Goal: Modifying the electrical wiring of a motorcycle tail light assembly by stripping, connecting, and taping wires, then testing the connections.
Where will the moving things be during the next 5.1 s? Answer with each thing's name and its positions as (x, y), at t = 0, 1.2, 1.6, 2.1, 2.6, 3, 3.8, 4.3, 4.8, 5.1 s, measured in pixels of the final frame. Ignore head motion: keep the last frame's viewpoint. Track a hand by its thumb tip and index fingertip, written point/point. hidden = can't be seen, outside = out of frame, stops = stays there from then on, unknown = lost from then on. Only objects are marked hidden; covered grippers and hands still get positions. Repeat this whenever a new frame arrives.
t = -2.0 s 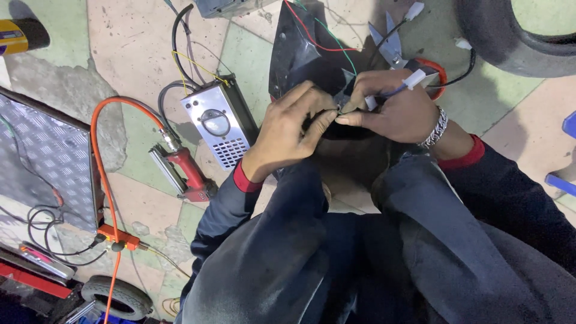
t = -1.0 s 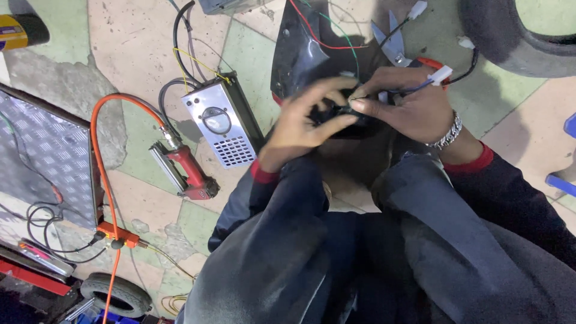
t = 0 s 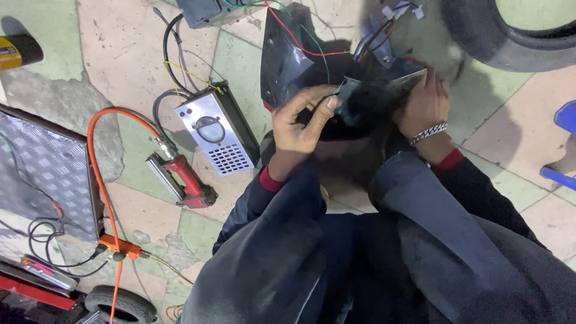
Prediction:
scissors with red and yellow handles: (392, 63) (395, 56) (420, 55) (455, 129) (377, 124) (431, 87) (459, 85) stops
long green wire: (319, 45) (321, 46) (320, 43) (320, 47) (325, 39) (323, 43) (335, 26) (327, 31) (326, 35) (321, 40)
white connector with red and black wires: (388, 13) (388, 13) (388, 13) (388, 13) (388, 13) (388, 13) outside (382, 56) (364, 73) (352, 74)
right hand: (395, 111)/(424, 65) (398, 92)/(410, 86) (436, 88)/(456, 65) (431, 153)/(458, 96) (365, 142)/(377, 100) (410, 100)/(440, 65) (380, 8)/outside (387, 55)/(389, 46) (382, 70)/(386, 58) (373, 67)/(372, 66)

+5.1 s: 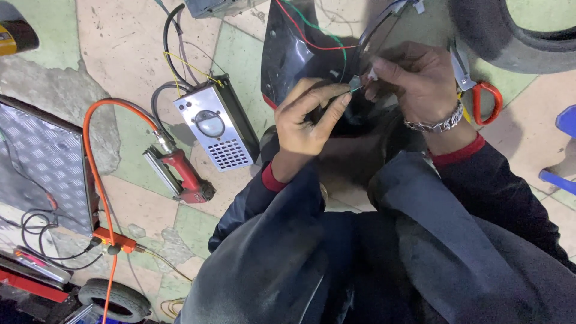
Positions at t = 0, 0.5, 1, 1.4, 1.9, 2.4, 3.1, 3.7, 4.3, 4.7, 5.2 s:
long green wire: (329, 36) (302, 51) (300, 48) (299, 46) (300, 42) (275, 20) (275, 20) (275, 20) (275, 20) (328, 55) (323, 25)
red wire: (301, 36) (301, 36) (301, 36) (301, 36) (301, 36) (279, 16) (282, 17) (282, 23) (275, 28) (277, 33) (280, 35)
white connector with red and black wires: (373, 74) (366, 70) (359, 71) (360, 64) (371, 60) (377, 41) (347, 40) (342, 46) (344, 41) (338, 55) (379, 48)
left hand: (348, 101)/(347, 88) (354, 96)/(348, 89) (353, 90)/(347, 82) (354, 92)/(353, 76) (365, 93)/(354, 80) (343, 54)/(341, 43) (344, 58)/(342, 47) (345, 58)/(340, 46) (335, 51)/(331, 47) (347, 83)/(337, 73) (342, 86)/(333, 83)
right hand: (380, 66)/(379, 65) (377, 61)/(380, 58) (367, 62)/(376, 62) (368, 71)/(377, 56) (371, 79)/(379, 56) (382, 55)/(387, 37) (371, 53)/(379, 36) (363, 55)/(374, 39) (374, 47)/(386, 29) (364, 66)/(378, 45) (410, 57)/(413, 32)

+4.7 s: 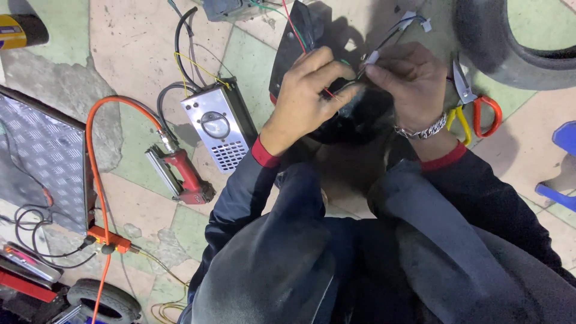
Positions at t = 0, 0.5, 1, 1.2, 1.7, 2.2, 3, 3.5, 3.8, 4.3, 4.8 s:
long green wire: (342, 61) (338, 32) (337, 34) (339, 34) (335, 34) (301, 19) stops
white connector with blue wires: (409, 19) (409, 19) (409, 19) (409, 19) (431, 19) (391, 55) (376, 62) (378, 61) (376, 63) (373, 63) (370, 64)
white connector with red and black wires: (372, 58) (409, 53) (442, 52) (430, 55) (405, 20) stops
left hand: (358, 89)/(349, 78) (353, 92)/(344, 88) (352, 88)/(347, 83) (354, 90)/(347, 84) (352, 89)/(346, 83) (348, 74)/(353, 68) (356, 76)/(358, 58) (348, 78)/(355, 58) stops
right hand: (373, 74)/(386, 55) (416, 68)/(420, 45) (434, 62)/(443, 47) (428, 60)/(435, 48) (431, 24)/(438, 9) (406, 60)/(405, 42) (392, 60)/(382, 51) (392, 61)/(383, 50) (390, 62)/(382, 54) (387, 63)/(380, 52) (382, 68)/(377, 54)

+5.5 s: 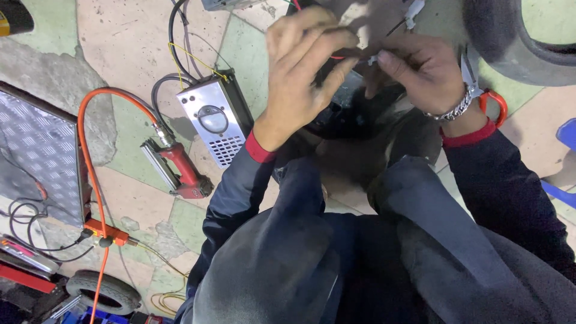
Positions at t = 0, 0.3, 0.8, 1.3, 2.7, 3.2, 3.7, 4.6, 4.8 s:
black plastic tail light housing: (347, 92) (347, 92) (347, 92) (347, 92) (347, 92) (347, 92) (347, 92) (356, 122) (348, 131)
long green wire: (306, 8) (306, 8) (336, 57) (351, 65) (257, 27) stops
red wire: (335, 57) (320, 39) (320, 39) (320, 39) (304, 35) (268, 41) (276, 37) (310, 37) (310, 37)
white connector with blue wires: (373, 59) (377, 53) (378, 52) (378, 55) (385, 54) (394, 49) (417, 46) (474, 39) (431, 51)
left hand: (357, 62)/(354, 41) (254, 57)/(248, 54) (291, 116)/(290, 106) (312, 106)/(304, 90) (340, 71)/(333, 44) (304, 61)/(300, 48) (308, 59)/(304, 47) (329, 125)/(330, 122) (324, 128)/(327, 119)
right hand: (380, 60)/(370, 53) (386, 53)/(374, 46) (387, 50)/(375, 44) (386, 53)/(373, 51) (393, 58)/(388, 45) (403, 51)/(394, 39) (427, 36)/(428, 46) (491, 31)/(495, 19) (444, 40)/(450, 37)

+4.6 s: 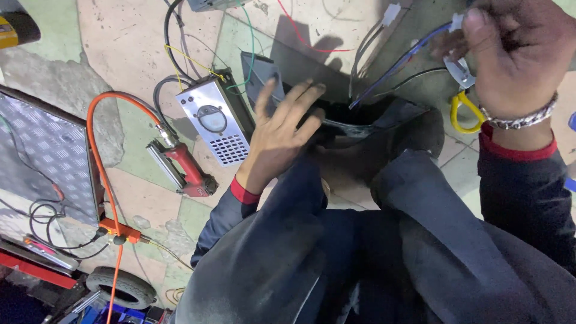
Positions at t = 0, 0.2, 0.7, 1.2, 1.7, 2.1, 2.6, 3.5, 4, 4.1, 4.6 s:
black plastic tail light housing: (340, 112) (330, 123) (320, 129) (316, 131) (245, 147) stops
red wire: (302, 38) (302, 38) (302, 38) (302, 38) (302, 38) (302, 38) outside (268, 16) stops
white connector with blue wires: (456, 22) (411, 37) (341, 57) (309, 81) (306, 89) (273, 94) (255, 92) (264, 73) (264, 71) (263, 71) (260, 74)
left hand: (318, 118)/(319, 114) (312, 121)/(315, 112) (315, 149)/(321, 142) (342, 118)/(328, 101) (267, 109)/(264, 91) (271, 115)/(254, 83) (252, 98)/(255, 83) (251, 77)/(263, 68) (254, 76)/(264, 69) (253, 76)/(263, 69) (250, 78)/(258, 72)
right hand: (474, 12)/outside (422, 25)/(428, 21) (340, 46)/(345, 36) (312, 79)/(302, 65) (308, 94)/(307, 76) (293, 102)/(292, 88) (356, 14)/(354, 1) (288, 79)/(281, 72) (293, 75)/(293, 71) stops

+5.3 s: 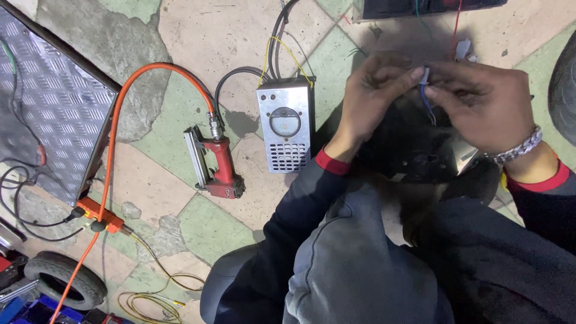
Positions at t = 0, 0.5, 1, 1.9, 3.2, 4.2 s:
white connector with blue wires: (424, 76) (446, 62) (453, 65) (449, 66) (452, 65) (444, 69)
short thin green wire: (360, 51) (358, 51) (374, 62) (363, 39) (422, 80) (424, 85)
left hand: (413, 80)/(407, 62) (354, 62)/(350, 38) (390, 93)/(390, 84) (354, 60)/(335, 36) (418, 93)/(420, 79) (421, 95)/(404, 68)
right hand: (434, 93)/(433, 69) (453, 81)/(458, 52) (453, 82)/(462, 54) (448, 84)/(454, 53) (449, 85)/(456, 53) (443, 87)/(449, 57)

